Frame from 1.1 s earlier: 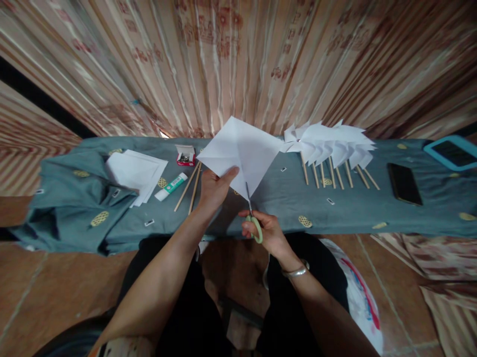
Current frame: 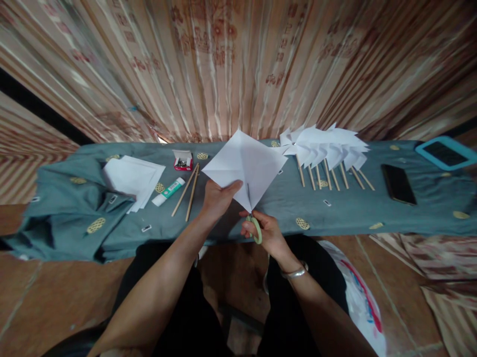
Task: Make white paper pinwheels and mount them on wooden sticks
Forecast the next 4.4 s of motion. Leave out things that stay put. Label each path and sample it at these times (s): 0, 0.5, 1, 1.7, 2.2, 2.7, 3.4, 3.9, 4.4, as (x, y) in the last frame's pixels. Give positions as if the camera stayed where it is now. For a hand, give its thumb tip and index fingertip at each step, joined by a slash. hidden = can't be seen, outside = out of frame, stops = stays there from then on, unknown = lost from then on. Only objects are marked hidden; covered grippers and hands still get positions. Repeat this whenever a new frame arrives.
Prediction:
white square paper sheet: (244, 169) (245, 170) (246, 171) (248, 173) (249, 175) (250, 175) (240, 166) (244, 179) (262, 193)
scissors with light green handles: (252, 215) (252, 215) (253, 215) (256, 214) (257, 214) (258, 213) (254, 217) (290, 203) (290, 201)
left hand: (242, 181)/(239, 182) (243, 183)/(240, 182) (245, 184)/(241, 184) (246, 186)/(243, 186) (248, 187)/(243, 186) (248, 189)/(244, 189) (239, 179)/(235, 176) (234, 186)/(231, 179) (247, 193)/(243, 185)
right hand: (239, 224)/(239, 219) (239, 224)/(240, 220) (240, 222)/(240, 221) (242, 221)/(243, 221) (242, 221)/(246, 224) (243, 221)/(249, 226) (243, 226)/(243, 221) (283, 206)/(272, 201) (272, 203)/(273, 197)

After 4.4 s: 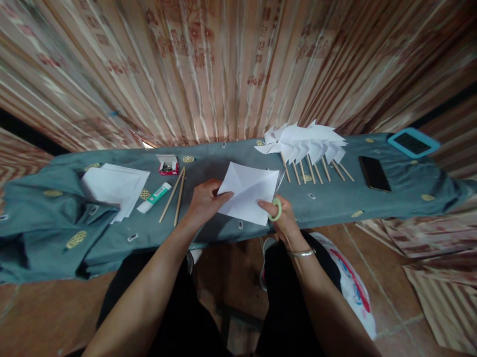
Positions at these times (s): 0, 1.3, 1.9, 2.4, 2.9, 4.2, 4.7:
white square paper sheet: (247, 192) (223, 163) stops
scissors with light green handles: (275, 198) (257, 211) (251, 220) stops
left hand: (233, 194)/(229, 186) (213, 167)/(208, 160) (215, 167)/(211, 162) (215, 168)/(210, 160) (216, 168)/(212, 163) stops
right hand: (258, 202)/(259, 195) (254, 217)/(243, 214) (247, 229)/(237, 224) (248, 228)/(238, 224) (247, 229)/(238, 224) (244, 233)/(239, 225) (242, 231)/(239, 225)

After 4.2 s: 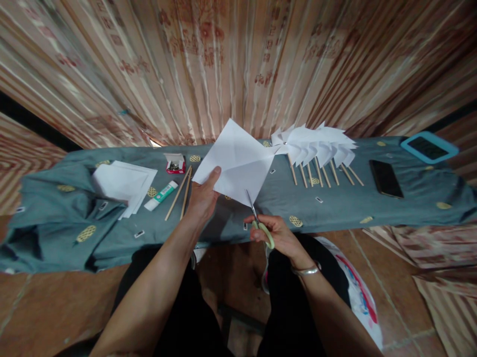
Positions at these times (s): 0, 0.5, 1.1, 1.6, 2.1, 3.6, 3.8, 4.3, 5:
white square paper sheet: (235, 165) (233, 165) (239, 170) (238, 169) (242, 172) (246, 175) stops
left hand: (222, 167)/(219, 164) (221, 168)/(219, 164) (226, 171)/(222, 166) (226, 171)/(222, 167) (230, 173)/(226, 170) (234, 176)/(230, 174) stops
right hand: (249, 234)/(245, 226) (248, 232)/(245, 226) (248, 231)/(245, 223) (246, 230)/(246, 223) (246, 229)/(245, 223) (246, 225)/(248, 219) stops

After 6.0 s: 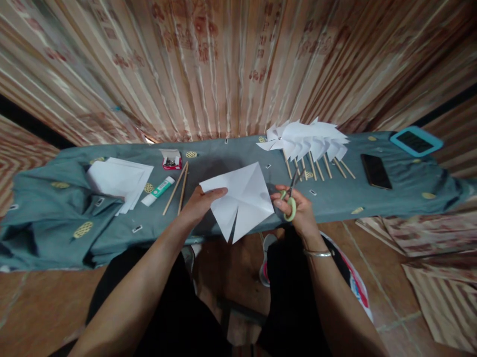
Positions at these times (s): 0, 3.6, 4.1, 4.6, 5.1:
white square paper sheet: (240, 199) hidden (221, 167) (222, 166) (219, 163)
scissors with light green handles: (289, 192) (247, 216) stops
right hand: (273, 201)/(276, 189) (236, 226)/(239, 228) (236, 225)/(239, 227) (239, 219)/(237, 225) (236, 223)/(233, 226)

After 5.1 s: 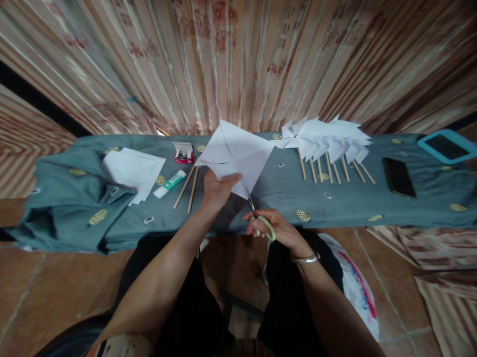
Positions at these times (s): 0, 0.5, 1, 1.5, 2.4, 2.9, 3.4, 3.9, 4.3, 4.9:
white square paper sheet: (233, 159) (236, 160) (234, 160) (234, 160) (236, 162) (236, 161) (243, 164) (243, 165) (245, 167) (246, 169)
left hand: (243, 175)/(235, 169) (244, 176)/(236, 170) (244, 176)/(236, 170) (243, 175)/(236, 171) (245, 178)/(237, 172) (241, 173)/(236, 170) (245, 180)/(240, 179) (245, 180)/(241, 179) (247, 183)/(243, 181) (247, 185)/(244, 182)

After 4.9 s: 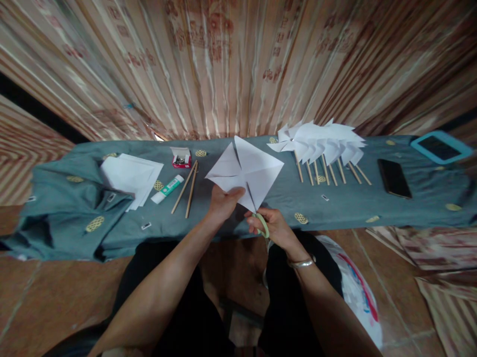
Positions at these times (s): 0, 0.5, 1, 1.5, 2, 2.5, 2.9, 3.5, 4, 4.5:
white square paper sheet: (244, 174) (244, 173) (245, 175) (246, 176) (243, 176) (220, 166) (246, 195) (257, 176) (239, 173) (227, 160)
scissors with light green handles: (256, 213) (257, 211) (258, 212) (257, 212) (257, 214) (273, 220) (299, 196) (298, 191) (276, 196) (253, 216)
left hand: (244, 189)/(241, 186) (245, 190)/(242, 186) (246, 191)/(244, 188) (246, 192)/(242, 189) (245, 191)/(240, 187) (225, 184)/(217, 172) (238, 211)/(234, 201) (232, 185)/(241, 183) (229, 171)/(231, 168) (216, 159)/(219, 156)
right hand: (244, 222)/(245, 221) (244, 221)/(246, 220) (245, 221)/(248, 221) (245, 221)/(248, 222) (245, 222)/(246, 222) (265, 226)/(262, 227) (290, 198)/(280, 196) (277, 191)/(278, 188) (261, 194)/(260, 193) (244, 222)/(240, 222)

